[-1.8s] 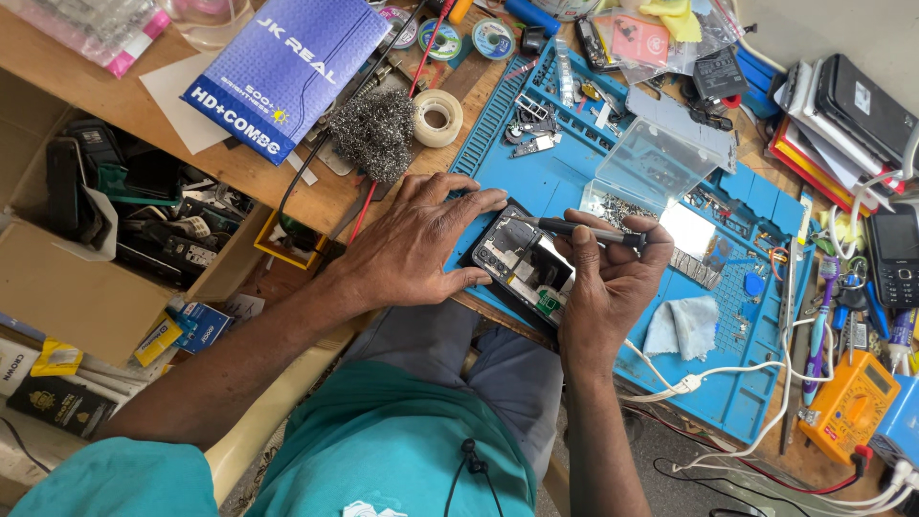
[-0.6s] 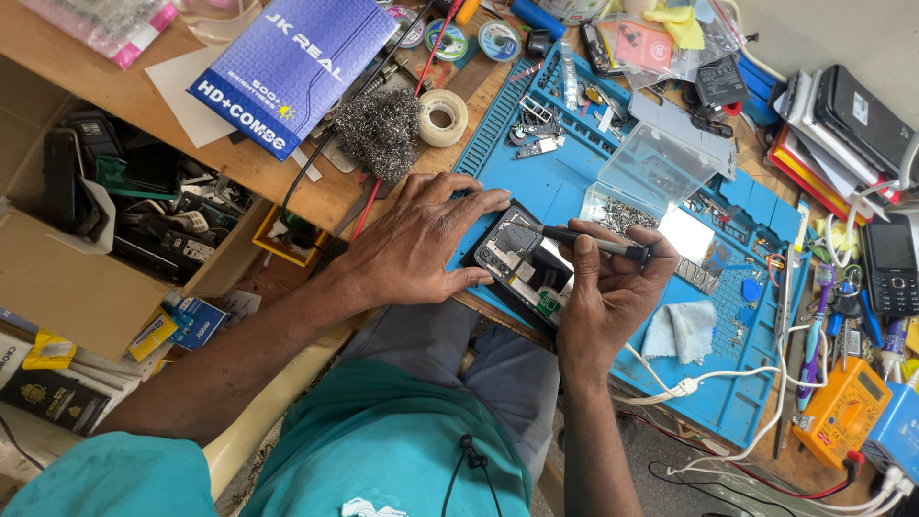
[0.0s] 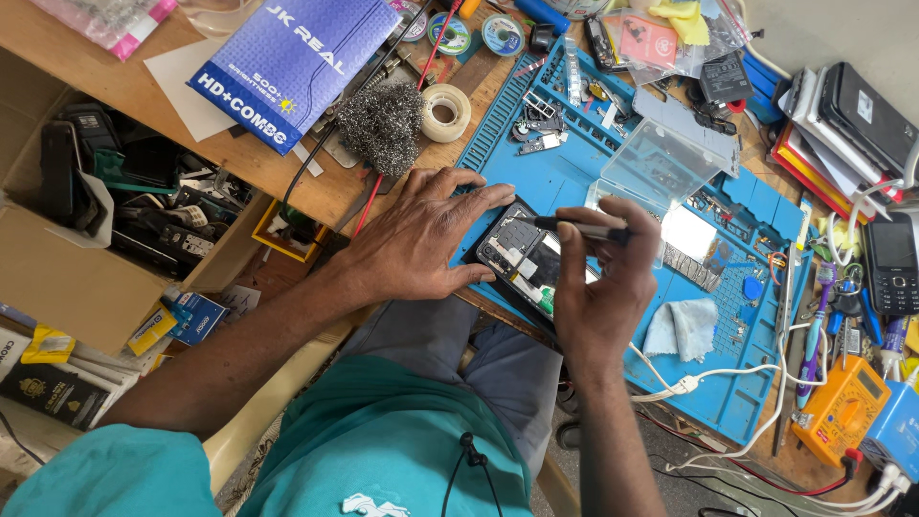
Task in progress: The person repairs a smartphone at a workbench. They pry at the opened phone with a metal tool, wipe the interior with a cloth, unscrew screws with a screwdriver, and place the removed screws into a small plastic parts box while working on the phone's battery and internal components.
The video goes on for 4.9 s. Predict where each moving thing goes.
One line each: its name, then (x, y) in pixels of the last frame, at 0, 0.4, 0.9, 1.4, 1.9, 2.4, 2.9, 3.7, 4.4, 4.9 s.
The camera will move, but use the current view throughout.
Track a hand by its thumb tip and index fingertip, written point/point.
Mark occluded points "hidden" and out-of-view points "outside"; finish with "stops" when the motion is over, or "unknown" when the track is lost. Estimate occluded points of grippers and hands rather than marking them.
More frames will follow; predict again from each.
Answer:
black and silver precision screwdriver: (577, 228) (547, 192) (553, 191) (538, 183) (548, 173) (552, 178) (802, 279) (767, 429) (777, 424) (759, 339)
left hand: (490, 284)/(510, 186) (492, 282)/(513, 175) (485, 277)/(509, 173) (488, 275)/(511, 185) (486, 275)/(507, 179) (484, 274)/(508, 174) (478, 272)/(505, 200) (525, 333)/(576, 283) (507, 341)/(556, 333) (522, 345)/(549, 333)
right hand: (567, 227)/(607, 206) (519, 196)/(549, 138) (516, 185)/(546, 125) (518, 193)/(538, 130) (510, 191)/(523, 129) (525, 192)/(543, 135) (742, 250)/(871, 248) (754, 415)/(832, 434) (760, 407)/(841, 425) (731, 316)/(833, 280)

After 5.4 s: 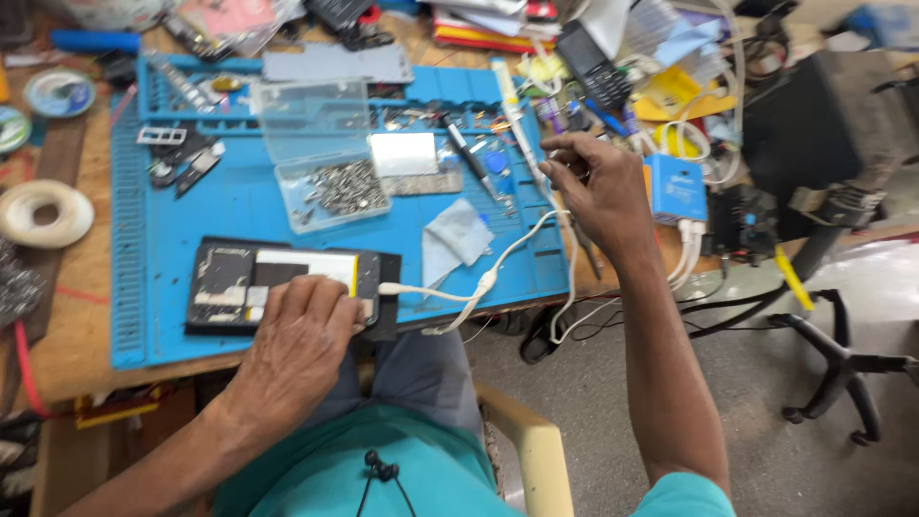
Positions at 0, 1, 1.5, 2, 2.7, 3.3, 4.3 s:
black and silver precision screwdriver: (471, 158) (471, 158) (469, 144) (491, 108) (430, 109) (399, 122) (427, 132)
left hand: (348, 333)/(352, 313) (267, 276)/(249, 247) (388, 254)/(381, 187) (370, 259)/(366, 191) (349, 253)/(353, 194) (337, 248)/(333, 193) (380, 205)/(370, 190)
right hand: (549, 166)/(551, 145) (492, 169)/(498, 144) (489, 165)/(494, 150) (511, 138)/(513, 111) (441, 142)/(487, 67) (413, 162)/(437, 89) (436, 154)/(494, 89)

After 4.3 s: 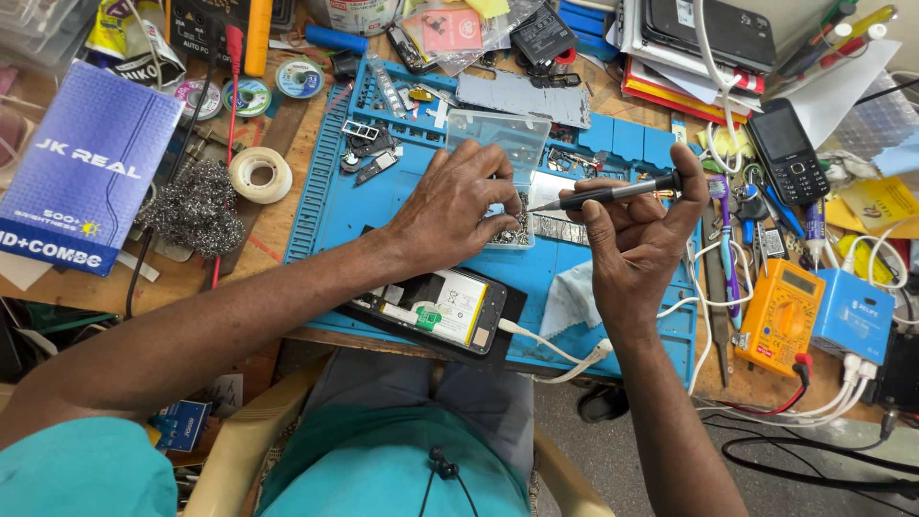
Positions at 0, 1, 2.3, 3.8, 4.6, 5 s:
black and silver precision screwdriver: (606, 194) (591, 314) (549, 346) (562, 328) stops
left hand: (513, 234)/(508, 217) (453, 310)/(486, 263) (451, 333)/(481, 293) (453, 353)/(470, 345) (451, 351)/(470, 339) (450, 352)/(471, 337)
right hand: (587, 203)/(675, 157) (567, 315)/(664, 289) (533, 347)/(602, 323) (551, 329)/(638, 307) stops

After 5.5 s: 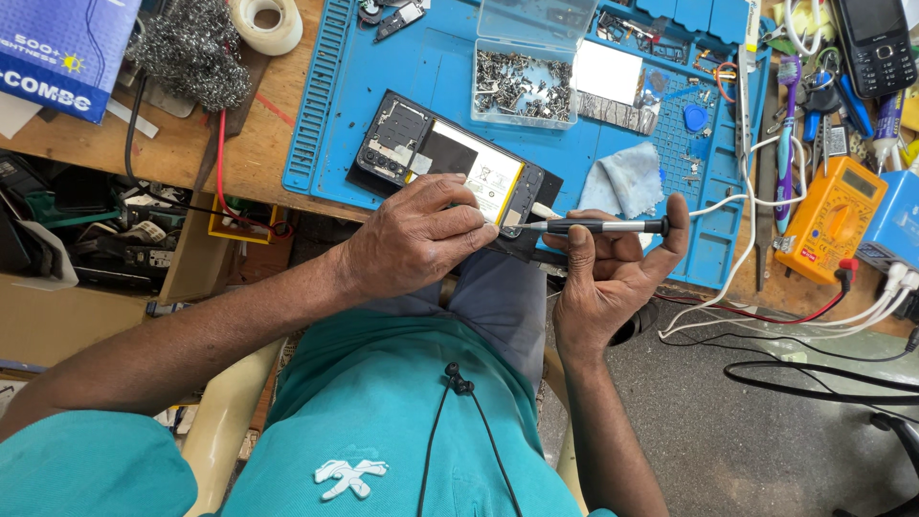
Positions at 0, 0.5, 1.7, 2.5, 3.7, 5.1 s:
black and silver precision screwdriver: (592, 227) (591, 228) (544, 227) (531, 214) (598, 219) (681, 133)
left hand: (472, 247)/(492, 231) (474, 246)/(493, 232) (480, 250)/(504, 184) (478, 257)/(502, 181) (476, 258)/(503, 185) (478, 231)/(489, 215)
right hand: (577, 229)/(679, 203) (576, 231)/(674, 210) (526, 233)/(559, 196) (516, 225)/(539, 179) (573, 215)/(660, 183) (682, 164)/(694, 124)

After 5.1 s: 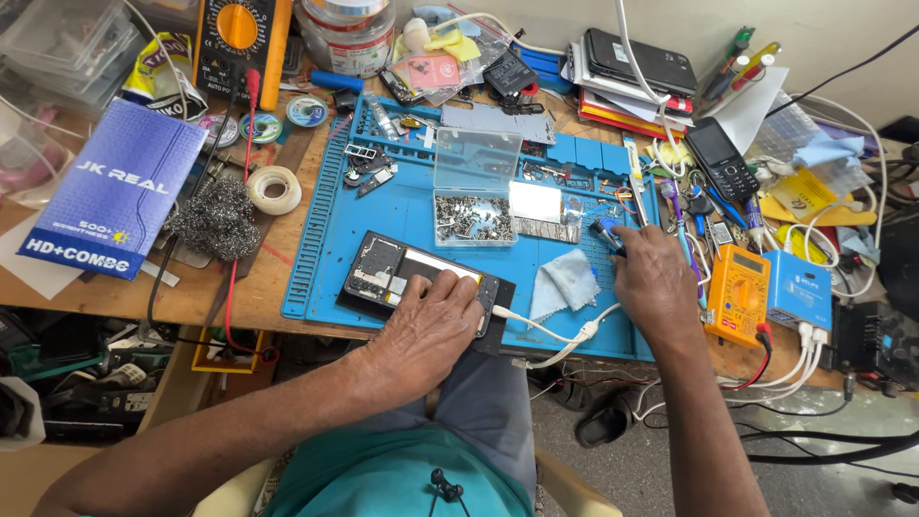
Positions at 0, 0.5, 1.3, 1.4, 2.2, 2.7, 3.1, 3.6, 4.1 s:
black and silver precision screwdriver: (609, 237) (657, 209) (577, 177) (574, 173) (535, 177) (550, 188) (555, 187) (555, 187) (564, 183)
left hand: (453, 335)/(461, 320) (468, 331)/(468, 325) (448, 356)/(475, 337) (449, 362)/(471, 343) (468, 369)/(470, 350) (458, 332)/(449, 308) (456, 225)/(455, 199) (476, 223)/(469, 218) (452, 168)/(448, 168)
right hand: (616, 260)/(617, 230) (643, 219)/(649, 198) (552, 191)/(586, 153) (548, 190)/(581, 151) (513, 196)/(534, 169) (529, 201)/(554, 164) (537, 202)/(562, 159) (536, 204)/(562, 163) (543, 193)/(573, 160)

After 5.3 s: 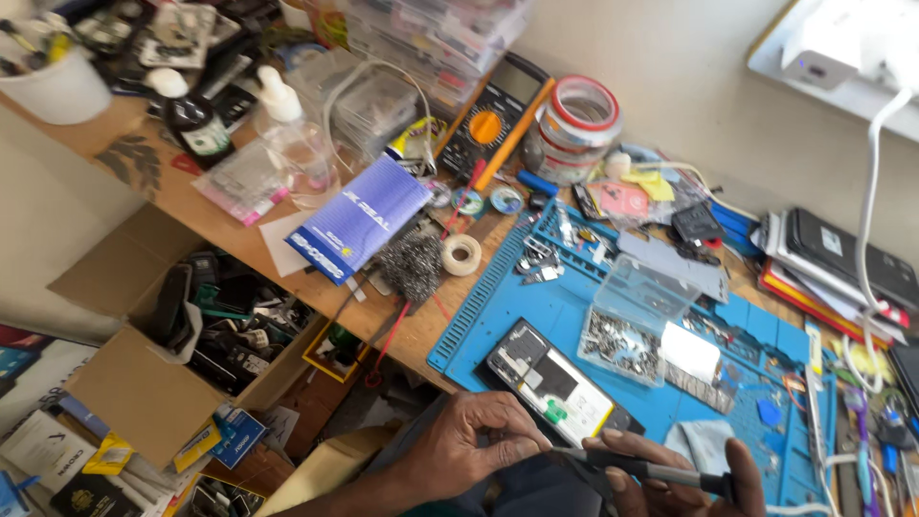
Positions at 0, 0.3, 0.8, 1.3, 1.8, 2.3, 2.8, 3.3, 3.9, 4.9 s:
black and silver precision screwdriver: (640, 468) outside outside outside outside outside outside (690, 422) (681, 412) (664, 404)
left hand: (537, 448)/(543, 445) (523, 500)/(532, 493) outside (522, 510)/(534, 507) (554, 424)/(545, 429) (568, 475)/(580, 498) (575, 479)/(587, 490) (565, 473)/(590, 425) (567, 479)/(588, 427) (560, 497)/(587, 426)
right hand: (618, 468)/(707, 435) outside outside outside outside outside outside (655, 418)/(747, 402) (648, 411)/(730, 387) (634, 395)/(670, 357)

